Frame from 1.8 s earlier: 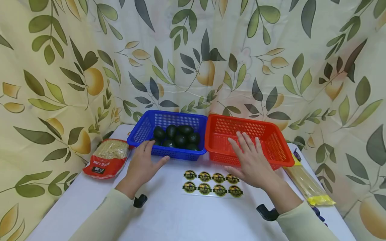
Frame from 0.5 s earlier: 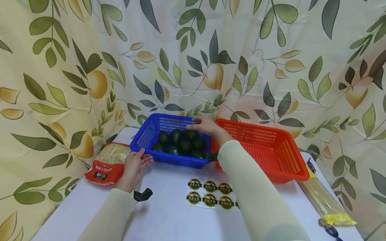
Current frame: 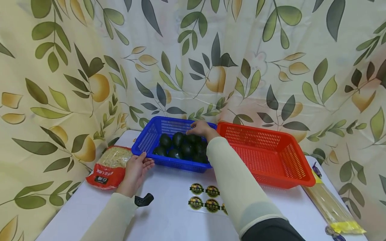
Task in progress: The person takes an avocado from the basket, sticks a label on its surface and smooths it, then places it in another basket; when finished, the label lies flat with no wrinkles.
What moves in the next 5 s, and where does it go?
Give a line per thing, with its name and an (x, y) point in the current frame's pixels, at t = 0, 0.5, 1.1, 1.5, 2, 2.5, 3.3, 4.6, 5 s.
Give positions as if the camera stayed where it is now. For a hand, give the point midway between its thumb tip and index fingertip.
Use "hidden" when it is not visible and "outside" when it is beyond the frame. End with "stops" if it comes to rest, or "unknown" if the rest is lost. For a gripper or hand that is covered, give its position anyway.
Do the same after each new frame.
dark green avocado: (193, 138) (190, 138) (186, 138) (189, 130) (209, 155) (220, 181) (215, 177) stops
left hand: (151, 153) (151, 153) (151, 153) (151, 153) (152, 154) (153, 154) (202, 189) (201, 200) (198, 202)
right hand: (195, 130) (197, 137) (193, 138) (196, 130) (216, 155) (226, 181) (223, 178) (204, 199) (204, 199)

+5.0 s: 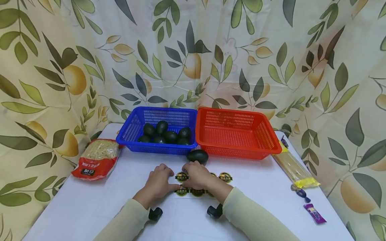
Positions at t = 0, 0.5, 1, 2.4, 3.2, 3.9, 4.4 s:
round gold and black label: (182, 177) (181, 177) (180, 175) (191, 172) (200, 157) (198, 157) (197, 158)
clear sheet of labels: (202, 185) (203, 186) (202, 185) (204, 201) stops
left hand: (184, 181) (184, 177) (183, 169) (192, 172) (203, 158) stops
right hand: (189, 178) (189, 177) (190, 170) (200, 170) (213, 156) (212, 155) (210, 155)

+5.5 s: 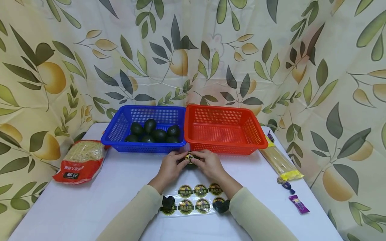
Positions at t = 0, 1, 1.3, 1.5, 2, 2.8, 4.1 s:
dark green avocado: (190, 160) (194, 160) (205, 143) (209, 126) (205, 119) stops
round gold and black label: (189, 158) (193, 159) (207, 141) (210, 123) (204, 117) hidden (206, 119)
left hand: (195, 156) (194, 155) (201, 148) (205, 143) (205, 141) (204, 141) (126, 143)
right hand: (198, 156) (199, 160) (213, 143) (216, 127) (211, 119) (204, 118) (156, 120)

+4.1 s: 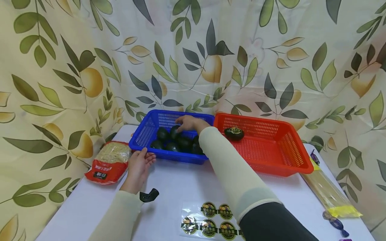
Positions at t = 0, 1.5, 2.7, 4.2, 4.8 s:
dark green avocado: (176, 133) (184, 131) (203, 177) stops
left hand: (152, 149) (153, 148) (153, 148) (210, 209) (209, 211)
right hand: (183, 127) (191, 131) (207, 177) (215, 207) (215, 208)

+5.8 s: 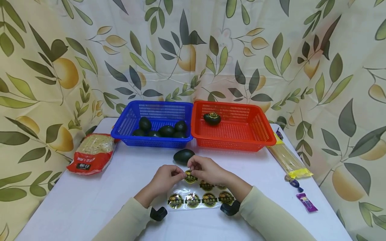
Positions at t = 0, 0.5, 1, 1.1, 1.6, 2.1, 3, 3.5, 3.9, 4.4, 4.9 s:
dark green avocado: (184, 157) (184, 157) (186, 158) (186, 158) (186, 157) (186, 157) (187, 157) (209, 157) (229, 128) (229, 115) (230, 120)
round gold and black label: (190, 177) (187, 156) (187, 155) (187, 155) (186, 154) (187, 154) (188, 155) (212, 155) (233, 125) (231, 111) (230, 118)
left hand: (192, 176) (189, 157) (189, 156) (189, 155) (193, 153) (191, 153) (192, 154) (201, 151) (212, 141) (211, 138) (211, 138)
right hand: (197, 170) (198, 154) (197, 152) (197, 153) (195, 153) (196, 152) (191, 156) (215, 158) (236, 129) (235, 115) (235, 120)

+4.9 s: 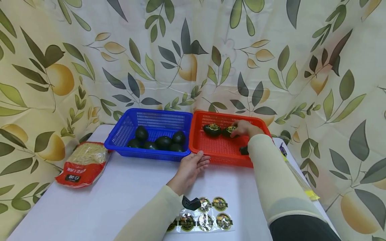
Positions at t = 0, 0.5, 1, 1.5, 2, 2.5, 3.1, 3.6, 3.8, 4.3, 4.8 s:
dark green avocado: (179, 138) (179, 138) (179, 138) (179, 138) (179, 138) (182, 138) (175, 131) (194, 150) (198, 170) (196, 175) (198, 174)
left hand: (210, 152) (210, 152) (186, 157) (141, 147) (136, 147) (135, 147) (136, 147) (136, 147) (136, 147) (136, 147) (162, 162)
right hand: (237, 131) (234, 129) (215, 119) (177, 123) (176, 131) (179, 138) (178, 130) (195, 151) (200, 169) (200, 175) (202, 173)

